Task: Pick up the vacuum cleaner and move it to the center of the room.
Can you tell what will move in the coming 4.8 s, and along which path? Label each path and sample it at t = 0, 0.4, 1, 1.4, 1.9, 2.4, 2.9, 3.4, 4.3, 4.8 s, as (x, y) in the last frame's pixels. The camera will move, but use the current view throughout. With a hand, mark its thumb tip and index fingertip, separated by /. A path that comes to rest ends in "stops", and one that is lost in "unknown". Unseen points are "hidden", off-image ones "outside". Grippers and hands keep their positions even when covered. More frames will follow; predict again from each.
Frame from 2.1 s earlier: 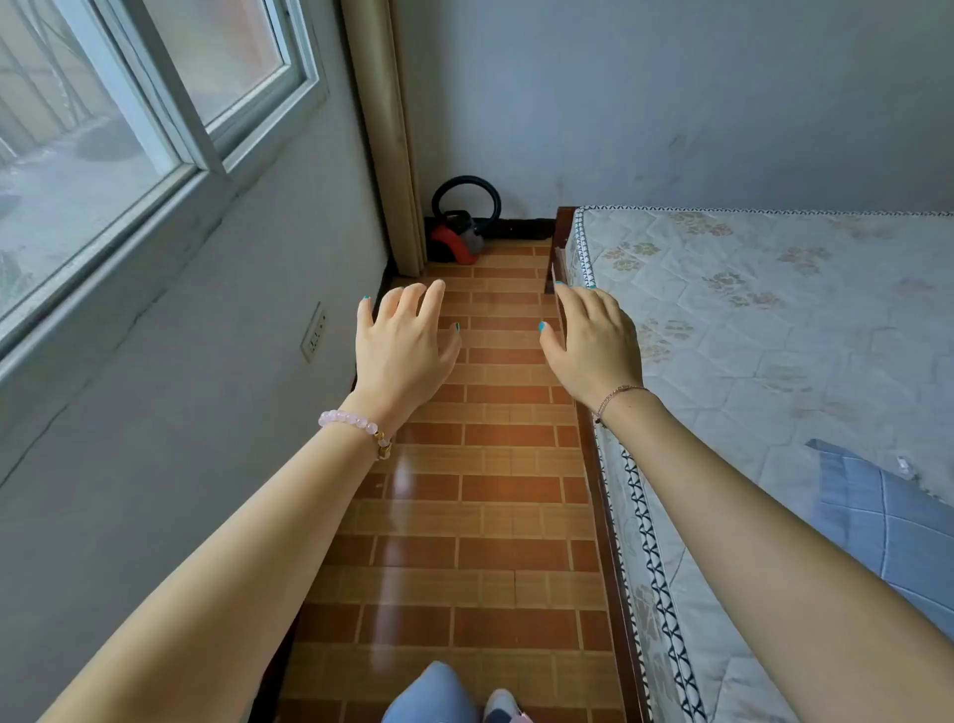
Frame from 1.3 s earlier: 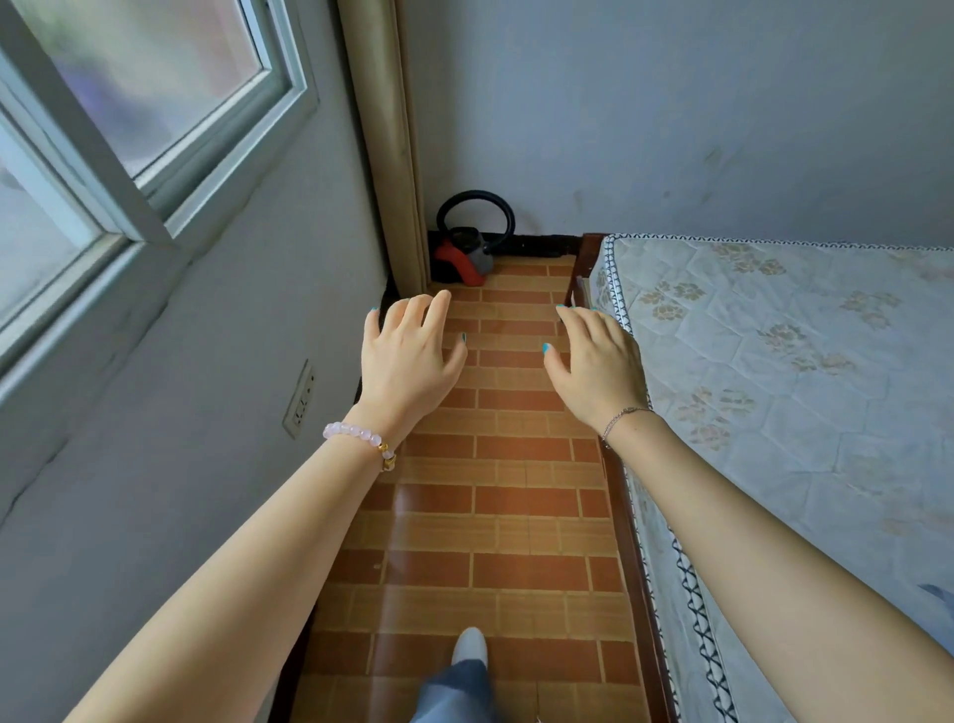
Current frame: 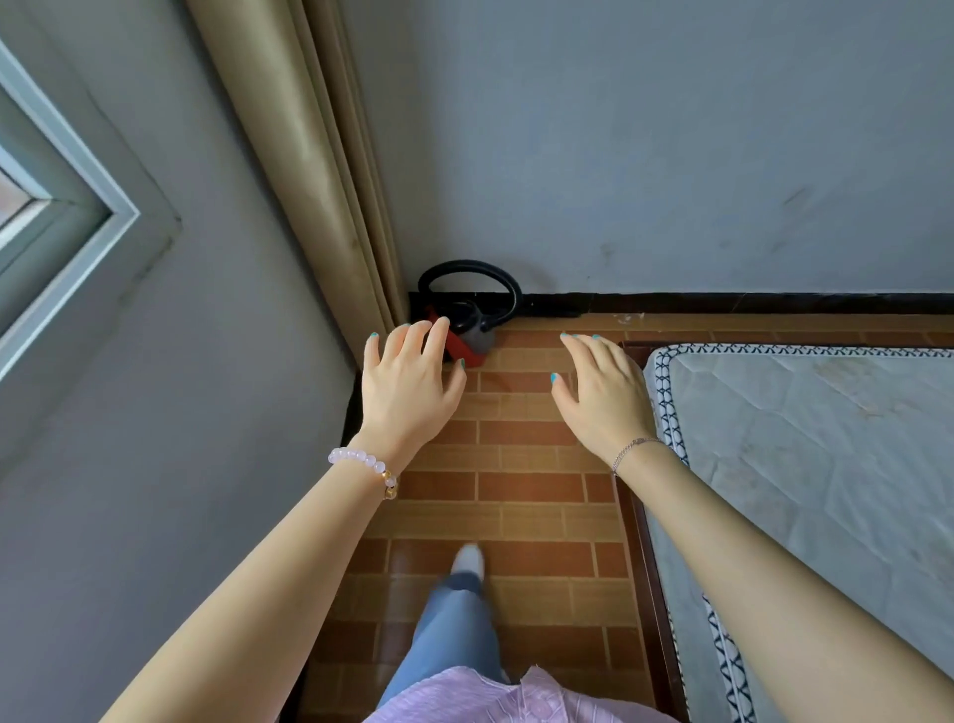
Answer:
black vacuum hose with suction tube: (468, 268) (468, 268) (468, 268) (468, 268) (468, 268) (468, 268) (468, 268) (470, 256) (496, 266) (493, 264)
left hand: (455, 361)/(439, 329) (458, 234)/(449, 220) (441, 217)/(429, 219) (447, 263)/(437, 265) (442, 309)/(434, 312) (443, 313)/(434, 316) (444, 299)/(435, 303) (453, 260)/(444, 265) (481, 274)/(484, 250) (489, 262)/(496, 249)
right hand: (560, 376)/(568, 340) (532, 256)/(539, 235) (491, 237)/(492, 228) (467, 282)/(466, 277) (455, 316)/(451, 297) (456, 319)/(449, 301) (447, 278)/(446, 254) (476, 260)/(483, 257) (500, 228)/(498, 238) (481, 237)/(480, 252)

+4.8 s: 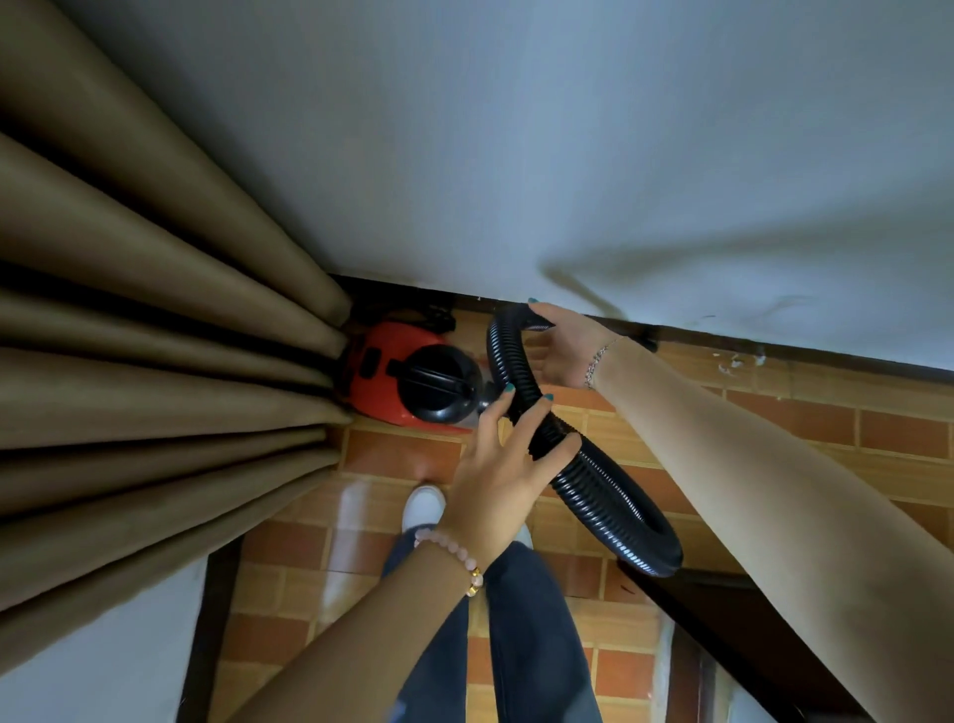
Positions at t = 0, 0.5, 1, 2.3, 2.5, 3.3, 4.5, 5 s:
red canister vacuum cleaner: (417, 379) (417, 379) (417, 379) (417, 379) (417, 379) (439, 464) (457, 473) (457, 473)
black vacuum hose with suction tube: (540, 417) (531, 401) (576, 417) (495, 455) (491, 459) (522, 496) (481, 419) (488, 396)
left hand: (534, 458)/(563, 429) (500, 412)/(487, 382) (604, 464)/(595, 452) (400, 409)/(402, 371) (416, 401)/(427, 354) (468, 481)/(468, 458) (407, 369)/(404, 335) (412, 342)/(421, 300)
right hand: (522, 303)/(509, 335) (520, 337)/(514, 351) (570, 324)/(563, 350) (477, 422)/(501, 423) (481, 428)/(520, 426) (512, 457)/(520, 453) (493, 389)/(496, 396) (501, 371)/(512, 384)

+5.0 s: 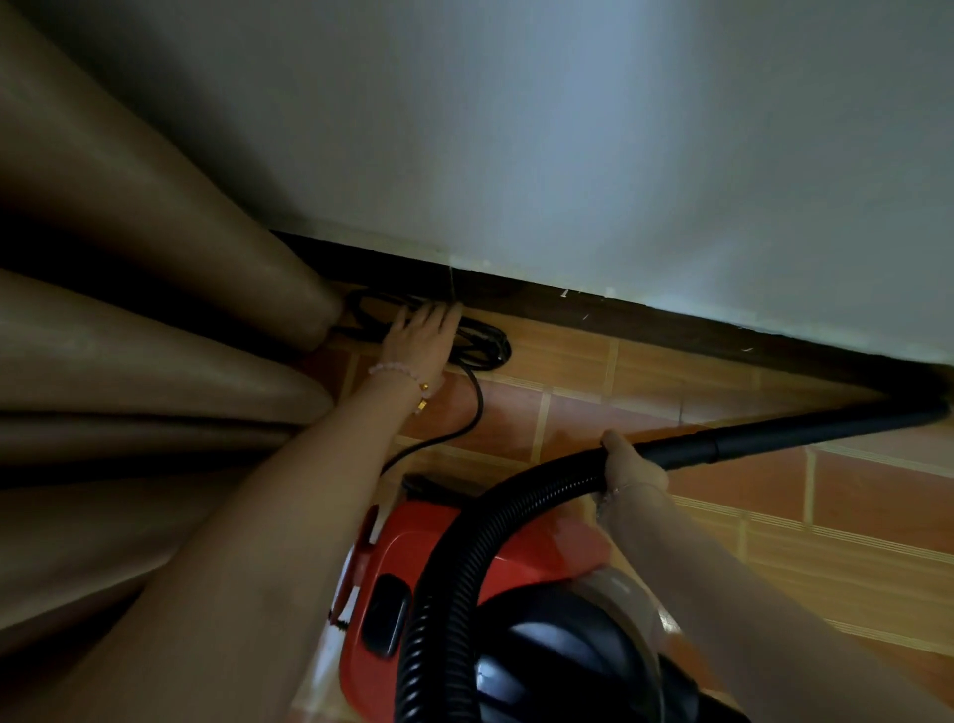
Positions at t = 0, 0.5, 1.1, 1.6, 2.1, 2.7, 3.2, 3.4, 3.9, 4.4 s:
red canister vacuum cleaner: (507, 626) (507, 626) (507, 626) (492, 594) (486, 608) outside hidden hidden hidden hidden
black vacuum hose with suction tube: (566, 477) (577, 469) (793, 704) outside hidden hidden hidden hidden hidden hidden
black power cord with plug: (462, 340) (459, 353) (498, 430) outside outside hidden hidden hidden hidden hidden
left hand: (434, 369)/(454, 297) (425, 377)/(419, 368) (460, 439)/(450, 441) outside/(568, 722) outside unknown
right hand: (597, 434)/(612, 457) (595, 432)/(600, 439) (761, 579)/(798, 585) outside outside unknown

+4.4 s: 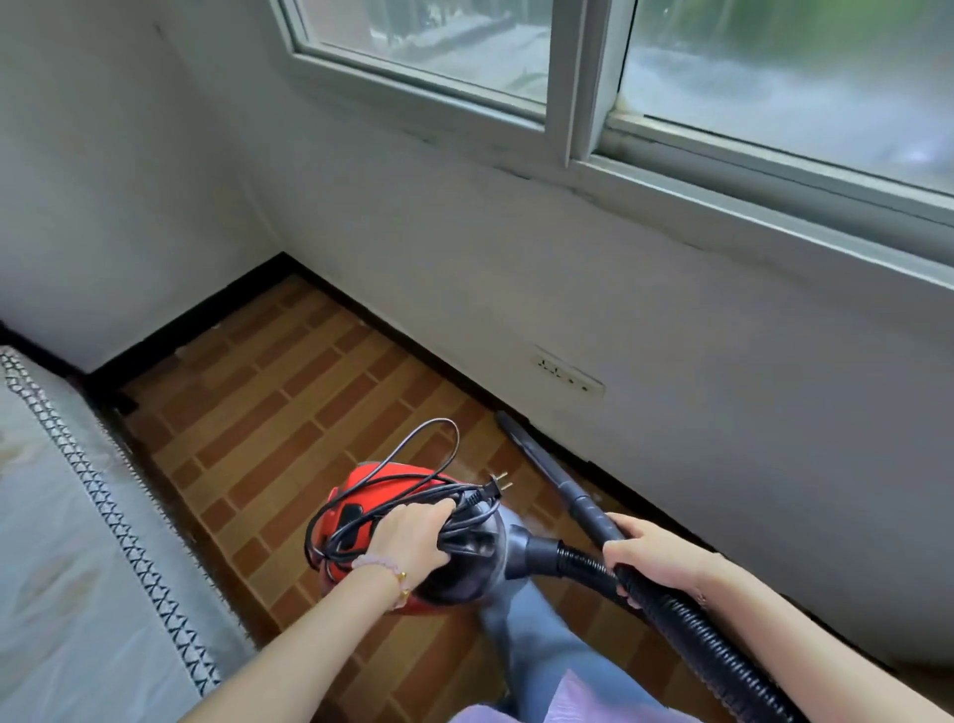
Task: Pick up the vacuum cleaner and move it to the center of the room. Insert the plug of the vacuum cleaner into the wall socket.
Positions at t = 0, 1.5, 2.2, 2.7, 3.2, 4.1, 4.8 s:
red canister vacuum cleaner: (420, 537) (352, 512) (358, 503) stops
black vacuum hose with suction tube: (648, 593) (380, 401) (357, 409) (357, 417) (339, 428) stops
black power cord with plug: (480, 495) (341, 468) (335, 472) (334, 470) (324, 473) (202, 375) (274, 321)
left hand: (444, 541)/(450, 511) (359, 484)/(343, 489) (358, 469)/(350, 480) (356, 466)/(347, 478) (337, 478)/(343, 484) (220, 401)/(231, 414) (232, 441)/(240, 451)
right hand: (606, 564)/(589, 538) (368, 402)/(369, 395) (347, 420)/(340, 404) (352, 435)/(341, 416) (315, 441)/(309, 441) (201, 383)/(208, 374) (271, 331)/(262, 336)

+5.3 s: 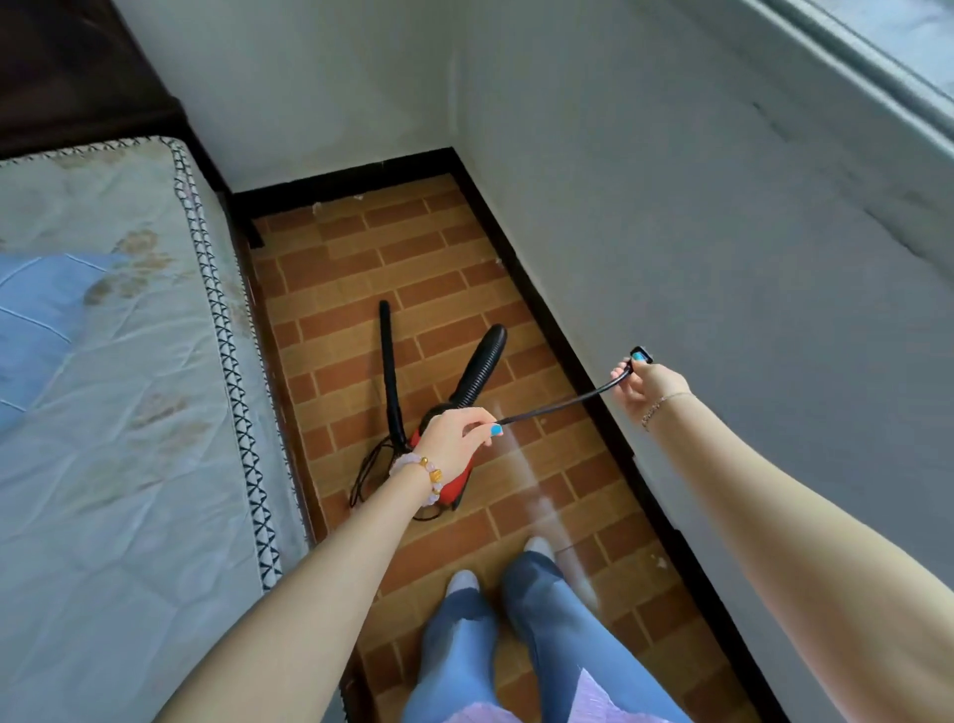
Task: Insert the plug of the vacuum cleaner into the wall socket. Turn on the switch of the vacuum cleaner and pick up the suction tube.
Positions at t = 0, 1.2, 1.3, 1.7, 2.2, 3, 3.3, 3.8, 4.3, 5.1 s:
black vacuum hose with suction tube: (474, 373) (474, 373) (474, 373) (474, 373) (474, 373) (474, 373) (474, 373) (474, 373) (474, 373) (435, 456)
black power cord with plug: (639, 358) (687, 481) (690, 476) (701, 478) (702, 474) (705, 474) (707, 473) (506, 521) stops
left hand: (490, 421)/(496, 436) (614, 463)/(619, 470) (617, 464)/(621, 470) (628, 457)/(632, 464) (625, 461)/(632, 465) (630, 467)/(635, 470) (626, 465)/(632, 468) (586, 468)/(596, 464) (450, 471)/(460, 463) (293, 451)/(302, 445)
right hand: (626, 365)/(620, 355) (690, 466)/(685, 454) (690, 465)/(687, 452) (694, 465)/(692, 453) (697, 454)/(695, 450) (701, 457)/(701, 449) (704, 450)/(700, 446) (649, 478)/(642, 478) (521, 447)/(513, 445) (428, 440)/(424, 434)

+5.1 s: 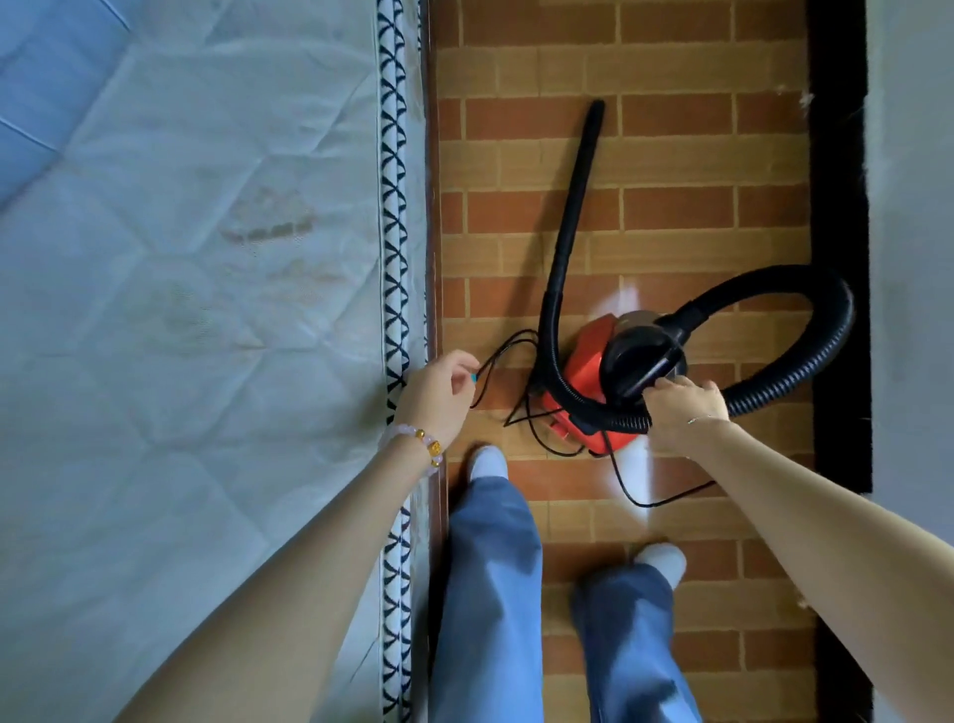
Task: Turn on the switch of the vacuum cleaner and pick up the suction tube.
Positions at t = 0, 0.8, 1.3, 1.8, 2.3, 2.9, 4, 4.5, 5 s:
black vacuum hose with suction tube: (634, 420) (653, 408) (677, 409) (739, 413) (775, 425) (744, 453) (678, 509) (702, 504) (617, 503)
left hand: (464, 372)/(477, 364) (533, 400)/(541, 388) (584, 381)/(578, 326) (648, 406)/(665, 352) (741, 412)/(742, 389) (662, 413)/(661, 404) (618, 381)/(554, 353) unknown
right hand: (656, 416)/(643, 395) (687, 405)/(660, 376) (721, 394)/(706, 378) (860, 421)/(853, 394) (808, 469)/(786, 395) (863, 490)/(855, 462) (772, 596)/(744, 533) (773, 581)/(759, 538) (760, 374)/(706, 392)

